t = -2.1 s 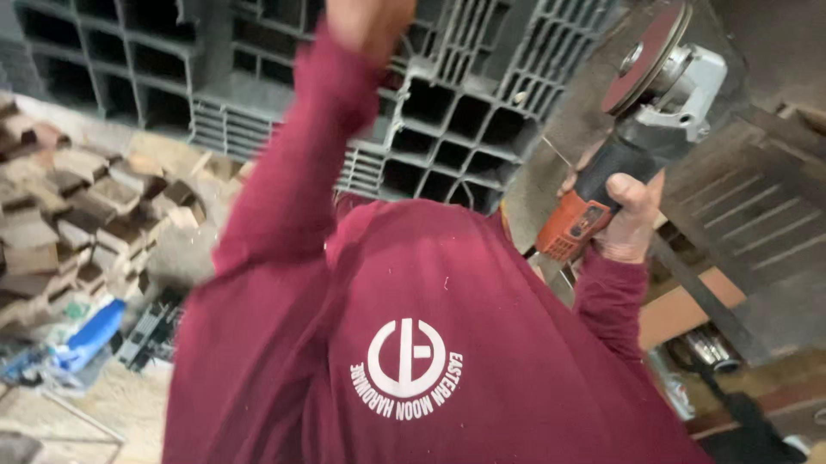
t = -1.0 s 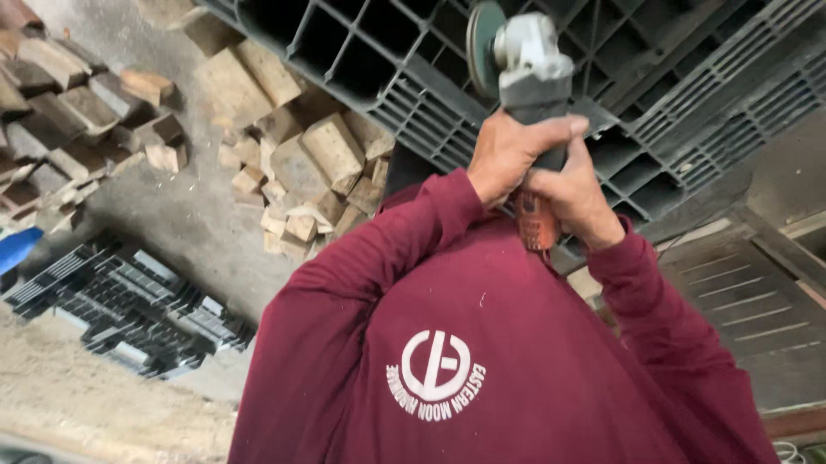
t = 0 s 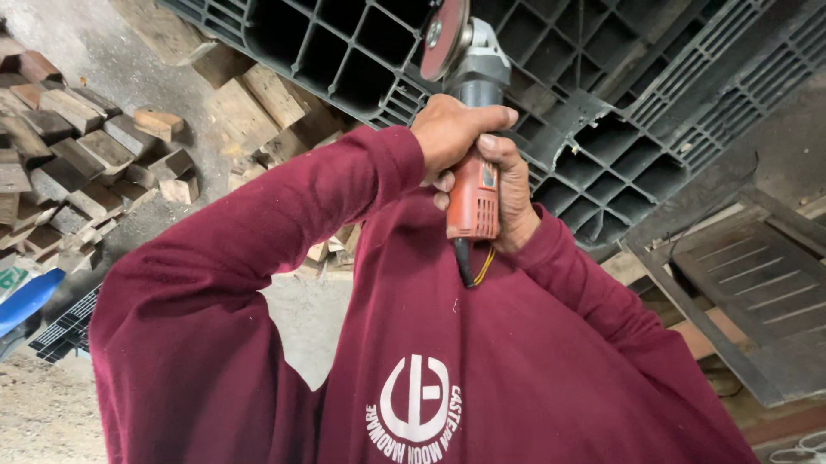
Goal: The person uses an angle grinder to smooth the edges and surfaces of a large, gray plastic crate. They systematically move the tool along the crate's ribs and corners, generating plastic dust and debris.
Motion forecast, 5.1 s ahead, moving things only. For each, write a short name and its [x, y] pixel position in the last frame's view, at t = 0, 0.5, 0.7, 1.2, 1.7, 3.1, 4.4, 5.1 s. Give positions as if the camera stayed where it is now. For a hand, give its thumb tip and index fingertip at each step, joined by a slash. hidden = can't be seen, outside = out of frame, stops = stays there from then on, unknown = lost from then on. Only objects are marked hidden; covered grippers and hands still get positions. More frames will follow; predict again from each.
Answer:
orange and gray angle grinder: [475, 111] [519, 72] [513, 37] [422, 36] outside outside outside outside
left hand: [508, 111]/[483, 142] [544, 89]/[536, 70] [554, 51]/[546, 14] [451, 4]/outside outside outside outside outside
right hand: [486, 136]/[442, 147] [521, 143]/[511, 96] [532, 135]/outside [518, 85]/outside [478, 52]/outside outside outside outside

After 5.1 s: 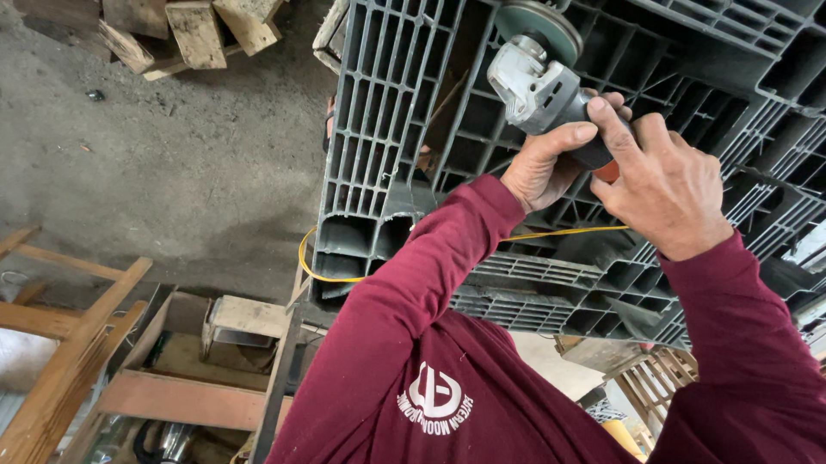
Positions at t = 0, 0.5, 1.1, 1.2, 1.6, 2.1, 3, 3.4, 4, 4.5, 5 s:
orange and gray angle grinder: [561, 103] [552, 102] [531, 100] [530, 97] [538, 99] [543, 90] [536, 96] [523, 87] [522, 96] [530, 96] [529, 90]
left hand: [589, 129]/[612, 105] [581, 125]/[605, 99] [551, 114]/[578, 98] [551, 109]/[577, 88] [556, 112]/[580, 95] [561, 106]/[591, 90] [558, 104]/[574, 92] [542, 92]/[566, 77] [547, 106]/[568, 88] [556, 108]/[570, 84] [557, 103]/[569, 82]
right hand: [603, 171]/[596, 101] [595, 169]/[590, 96] [573, 167]/[567, 94] [576, 164]/[569, 85] [579, 177]/[577, 91] [579, 170]/[585, 84] [575, 180]/[578, 99] [563, 164]/[562, 86] [571, 176]/[568, 99] [573, 179]/[573, 95] [570, 169]/[573, 93]

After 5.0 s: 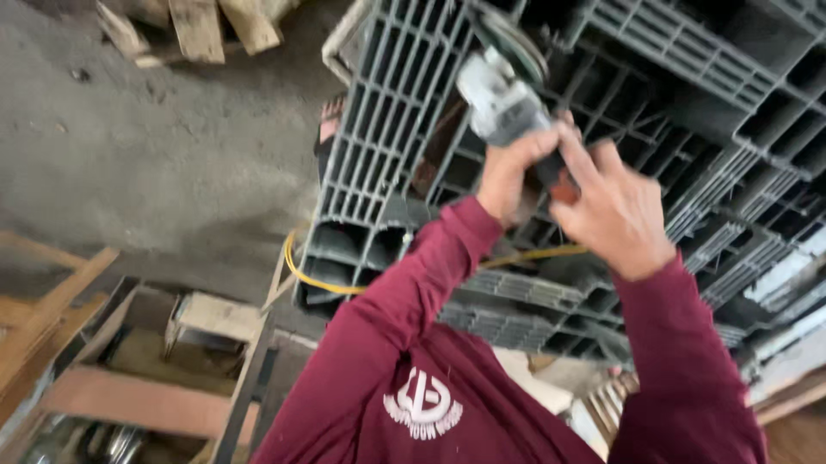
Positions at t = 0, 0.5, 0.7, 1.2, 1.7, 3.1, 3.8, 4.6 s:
orange and gray angle grinder: [521, 119] [511, 125] [524, 131] [519, 113] [523, 113] [536, 121] [538, 118] [556, 119]
left hand: [547, 132]/[558, 113] [538, 139]/[546, 120] [547, 140]/[557, 124] [543, 127]/[561, 116] [544, 126]/[565, 115] [553, 133]/[574, 123] [560, 120]/[575, 108] [575, 123]/[592, 113]
right hand: [558, 193]/[561, 123] [558, 202]/[559, 130] [556, 203]/[561, 131] [559, 196]/[566, 126] [562, 196]/[566, 119] [566, 201]/[575, 127] [572, 192]/[578, 115] [592, 196]/[597, 121]

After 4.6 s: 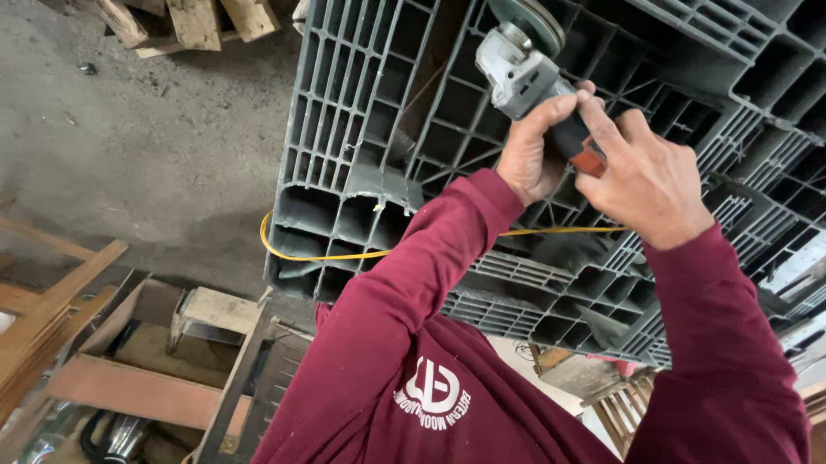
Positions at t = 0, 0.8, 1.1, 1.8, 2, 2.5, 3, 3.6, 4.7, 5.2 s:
orange and gray angle grinder: [545, 95] [523, 82] [518, 81] [528, 78] [537, 86] [528, 77] [528, 73] [560, 53] stops
left hand: [564, 99]/[583, 88] [546, 86]/[565, 73] [541, 84]/[560, 71] [551, 83]/[565, 70] [562, 91]/[579, 77] [551, 82]/[571, 67] [556, 77]/[573, 65] [586, 56]/[601, 39] [590, 54]/[605, 33] [589, 61]/[597, 36]
right hand: [584, 176]/[587, 95] [565, 163]/[572, 81] [562, 161]/[565, 81] [571, 162]/[573, 77] [570, 172]/[581, 80] [570, 159]/[575, 73] [571, 155]/[576, 70] [608, 133]/[612, 43] stops

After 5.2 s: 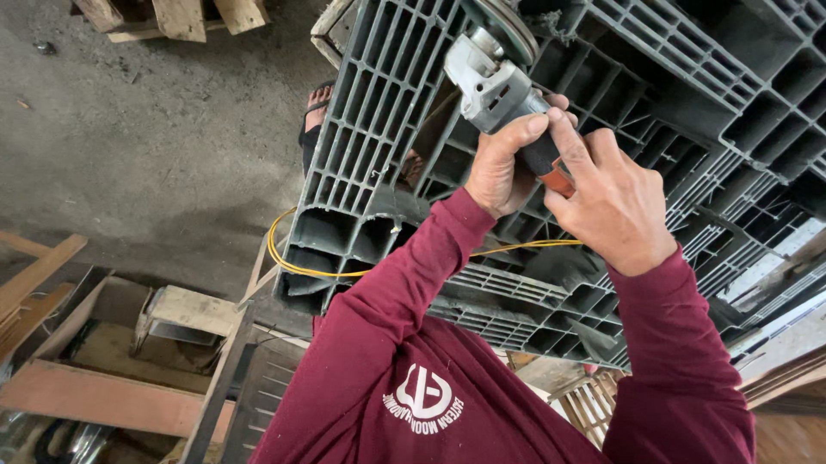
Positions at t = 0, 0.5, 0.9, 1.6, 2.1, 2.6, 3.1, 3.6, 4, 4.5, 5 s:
orange and gray angle grinder: [514, 108] [508, 103] [506, 108] [529, 140] [525, 112] [530, 109] [556, 137] [561, 129] [560, 126] [561, 133] [564, 136]
left hand: [536, 120]/[548, 96] [531, 115]/[550, 98] [528, 115]/[547, 101] [555, 149]/[570, 137] [546, 125]/[571, 113] [551, 117]/[570, 103] [578, 143]/[593, 133] [577, 134]/[598, 124] [577, 134]/[598, 120] [581, 142]/[598, 126] [586, 149]/[601, 133]
right hand: [555, 186]/[556, 111] [550, 182]/[553, 108] [546, 182]/[549, 110] [563, 215]/[573, 141] [568, 191]/[566, 121] [572, 184]/[567, 112] [588, 212]/[596, 139] [594, 202]/[600, 133] [598, 200]/[601, 132] [595, 205]/[604, 137] [593, 211]/[605, 144]

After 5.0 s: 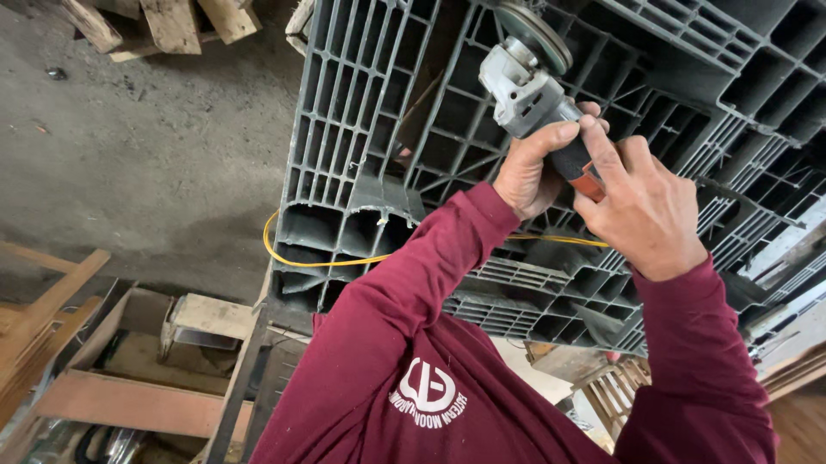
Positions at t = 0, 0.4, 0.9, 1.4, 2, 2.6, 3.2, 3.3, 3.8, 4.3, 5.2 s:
orange and gray angle grinder: [547, 113] [550, 121] [603, 149] [576, 131] [476, 106] [548, 138] [539, 119] [534, 104] [556, 115] [608, 135] [565, 85]
left hand: [570, 124]/[586, 107] [575, 132]/[586, 117] [641, 187]/[598, 151] [613, 165]/[580, 125] [526, 130]/[504, 92] [589, 166]/[566, 129] [568, 131]/[571, 112] [566, 119]/[571, 102] [587, 128]/[590, 103] [637, 151]/[641, 131] [586, 95]/[595, 81]
right hand: [582, 189]/[589, 119] [577, 204]/[596, 120] [561, 239]/[599, 178] [539, 228]/[578, 151] [472, 212]/[504, 125] [520, 230]/[561, 155] [560, 202]/[585, 109] [568, 194]/[586, 101] [589, 194]/[605, 108] [626, 210]/[660, 130] [595, 170]/[615, 85]

